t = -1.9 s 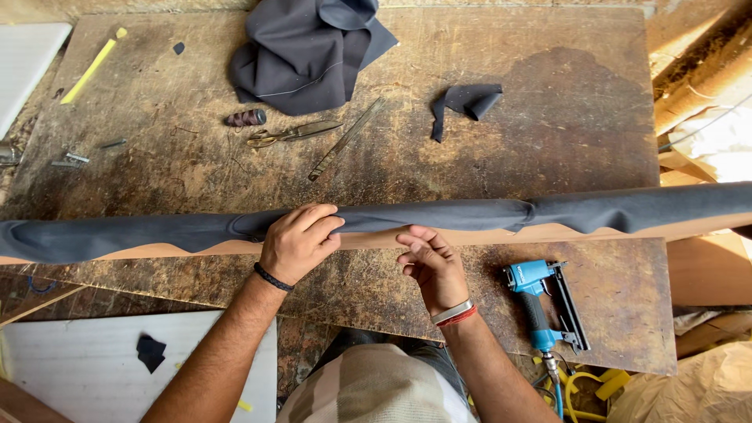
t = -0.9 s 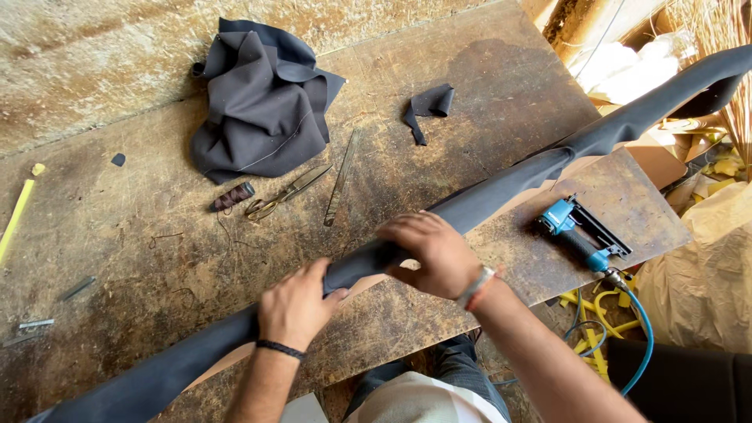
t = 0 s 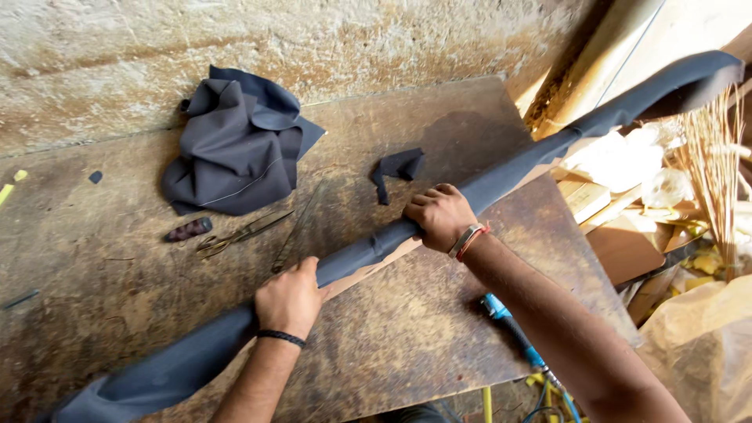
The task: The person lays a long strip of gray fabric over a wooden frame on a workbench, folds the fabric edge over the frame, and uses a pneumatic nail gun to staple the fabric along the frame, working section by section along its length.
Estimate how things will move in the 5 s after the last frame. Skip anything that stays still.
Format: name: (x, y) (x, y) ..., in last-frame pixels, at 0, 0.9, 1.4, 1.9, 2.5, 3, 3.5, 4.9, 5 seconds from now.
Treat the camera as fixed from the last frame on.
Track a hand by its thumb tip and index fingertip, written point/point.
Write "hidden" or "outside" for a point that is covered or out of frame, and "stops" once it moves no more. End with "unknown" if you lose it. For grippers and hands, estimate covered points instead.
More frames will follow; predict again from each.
wooden frame covered in gray fabric: (376, 249) (329, 273) (321, 309) (312, 302) (275, 359) (262, 387) (269, 381) (267, 404) (268, 402)
blue pneumatic nail gun: (510, 327) (510, 327) (528, 338) (494, 325) (315, 390) stops
left hand: (330, 288)/(312, 264) (247, 378)/(234, 328) (252, 374)/(240, 337) (248, 361)/(233, 326) (232, 357)/(259, 329) (232, 391)/(239, 384) (232, 408)/(241, 396) outside outside
right hand: (417, 233)/(413, 217) (346, 265)/(334, 241) (483, 345)/(510, 315) (473, 338)/(488, 302) (252, 408)/(271, 376) outside outside outside outside

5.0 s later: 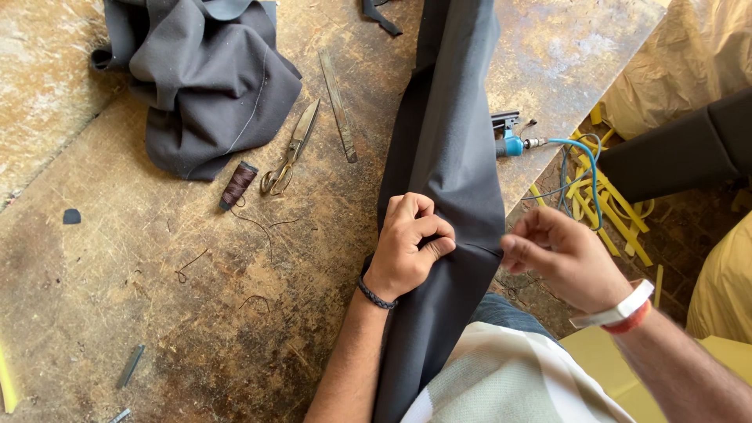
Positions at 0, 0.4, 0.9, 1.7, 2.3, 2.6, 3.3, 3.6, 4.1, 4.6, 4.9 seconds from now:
wooden frame covered in gray fabric: (452, 194) (453, 194) (457, 184) (451, 188) (448, 190) (444, 191) (428, 189) (405, 179) (373, 186) (357, 193) (356, 193)
blue pneumatic nail gun: (506, 136) (506, 136) (506, 136) (506, 136) (506, 136) (506, 136) (506, 136) (506, 136) (456, 128) (441, 217) (427, 228)
left hand: (457, 241)/(448, 238) (435, 232)/(432, 226) (447, 229)/(440, 229) (455, 235)/(447, 233) (414, 223)/(410, 192) (421, 245)/(421, 229) (410, 232)/(395, 195) (395, 240)/(355, 207) (367, 229)/(330, 197) (356, 224)/(314, 201) (326, 241)/(310, 211)
right hand: (508, 241)/(508, 241) (477, 237)/(464, 218) (476, 228)/(471, 230) (465, 243)/(465, 261) (457, 246)/(451, 250) (459, 238)/(463, 266) (430, 244)/(423, 239) (397, 239)/(392, 244) (445, 173)/(436, 122) (434, 244)/(436, 236) (409, 255)/(410, 245)

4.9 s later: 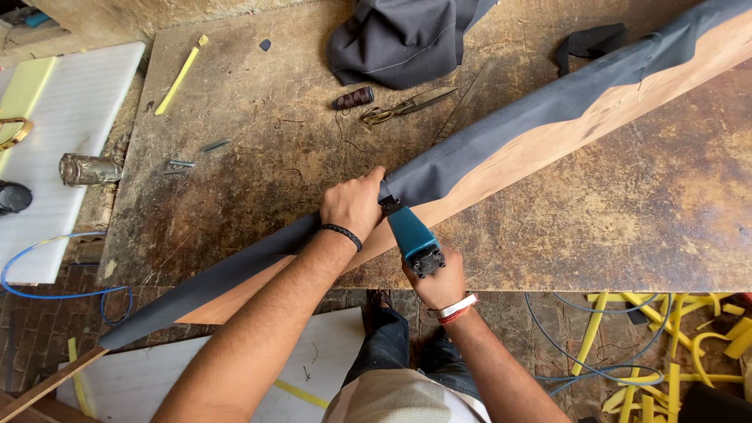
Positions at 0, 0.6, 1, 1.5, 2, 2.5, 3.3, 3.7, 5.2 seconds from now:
wooden frame covered in gray fabric: (417, 188) (420, 186) (419, 186) (435, 185) (459, 178) (584, 132) (589, 135) (611, 133) hidden
blue pneumatic nail gun: (414, 239) (411, 237) (415, 238) (569, 227) (572, 242) (583, 253) outside outside outside
left hand: (366, 198)/(377, 171) (373, 198)/(377, 170) (387, 213)/(374, 172) (392, 216)/(379, 171) (403, 228)/(380, 179) (528, 148)/(542, 107) (531, 174)/(505, 155) (532, 192)/(517, 170) unknown
right hand: (405, 260)/(413, 256) (408, 257)/(417, 257) (416, 262)/(422, 246) (545, 239)/(567, 207) (586, 174)/(588, 160) (531, 264)/(544, 236) (641, 212)/(642, 198) (602, 135)/(565, 135) unknown

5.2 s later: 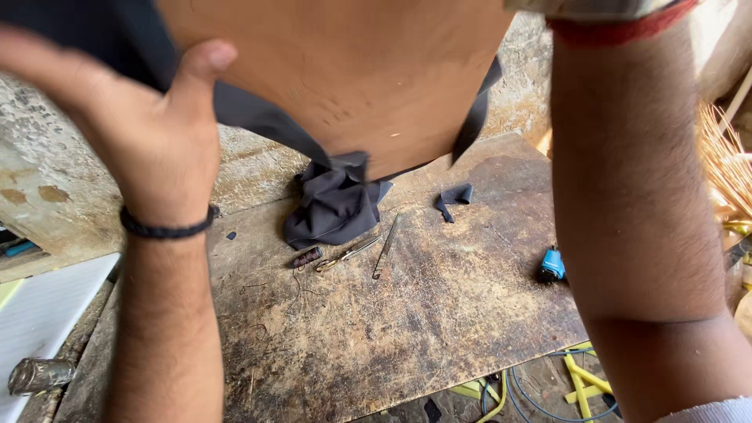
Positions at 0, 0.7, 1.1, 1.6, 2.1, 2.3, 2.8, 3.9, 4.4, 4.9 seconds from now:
wooden frame covered in gray fabric: (353, 71) (405, 229) (432, 266) (424, 284) (436, 264) (430, 268) (438, 274) (451, 283) (454, 270) (448, 262)
left hand: (212, 72)/outside (362, 258)/(369, 246) (416, 295)/(410, 290) (458, 301)/(462, 293) (427, 283)/(431, 263) (426, 285)/(433, 268) (432, 282)/(433, 281) (435, 285)/(439, 278) (448, 286)/(448, 272) (452, 282)/(445, 279)

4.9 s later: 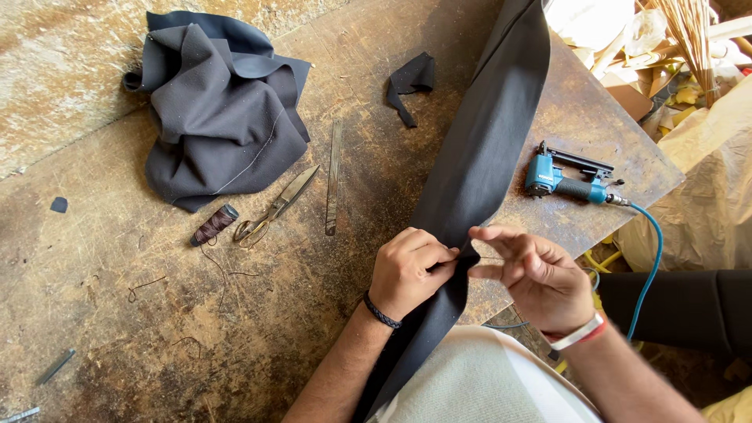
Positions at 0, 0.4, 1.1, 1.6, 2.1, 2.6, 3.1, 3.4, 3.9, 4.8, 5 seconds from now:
wooden frame covered in gray fabric: (452, 233) (458, 241) (458, 250) (436, 241) (441, 250) (445, 244) (446, 242) (444, 237) (440, 234) (451, 246) (451, 247)
left hand: (457, 256)/(450, 257) (460, 258)/(444, 269) (430, 273)/(439, 253) (431, 250)/(408, 207) (436, 269)/(425, 225) (426, 258)/(422, 247) (425, 254)/(429, 233) (428, 254)/(431, 228) (441, 250)/(438, 237) (453, 264)/(440, 270) (447, 265)/(436, 272)
right hand: (533, 252)/(525, 267) (507, 219)/(502, 239) (486, 273)/(486, 291) (437, 264)/(430, 269) (446, 267)/(440, 269) (450, 260)/(451, 239) (454, 265)/(456, 246) (446, 259)/(451, 235) (455, 260)/(455, 250) (503, 274)/(497, 289) (517, 246)/(516, 272)

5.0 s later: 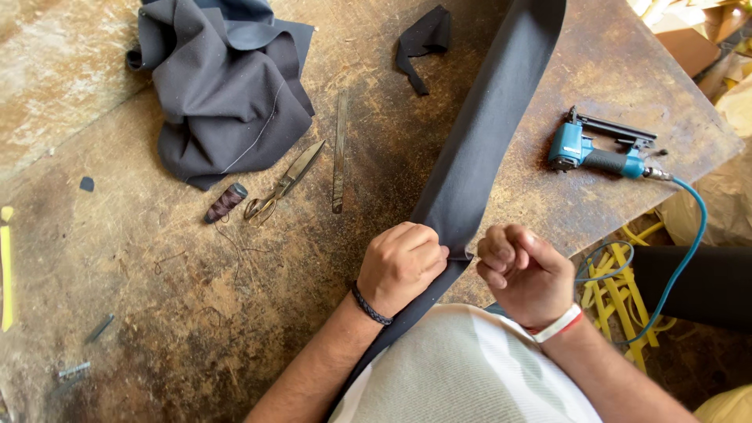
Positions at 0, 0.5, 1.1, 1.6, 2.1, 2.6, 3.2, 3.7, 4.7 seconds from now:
wooden frame covered in gray fabric: (452, 233) (413, 221) (342, 222) (365, 221) (385, 212) (378, 206) (374, 213) (378, 215) (383, 244)
blue pneumatic nail gun: (597, 148) (597, 148) (597, 148) (597, 148) (597, 148) (526, 158) (445, 235) (447, 234) (589, 198)
left hand: (448, 251)/(435, 259) (430, 282)/(411, 234) (336, 235)/(319, 189) (358, 196)/(344, 177) (362, 207)/(341, 194) (366, 207)/(343, 190) (355, 214)/(344, 198) (363, 218)/(343, 192) (375, 289)/(371, 242)
right hand: (526, 233)/(523, 262) (416, 228)/(407, 227) (338, 205)/(336, 199) (362, 209)/(357, 204) (486, 189)/(483, 177) (503, 181)/(511, 164) (420, 247)/(426, 245) (420, 246)/(425, 240) (547, 225)/(519, 196)

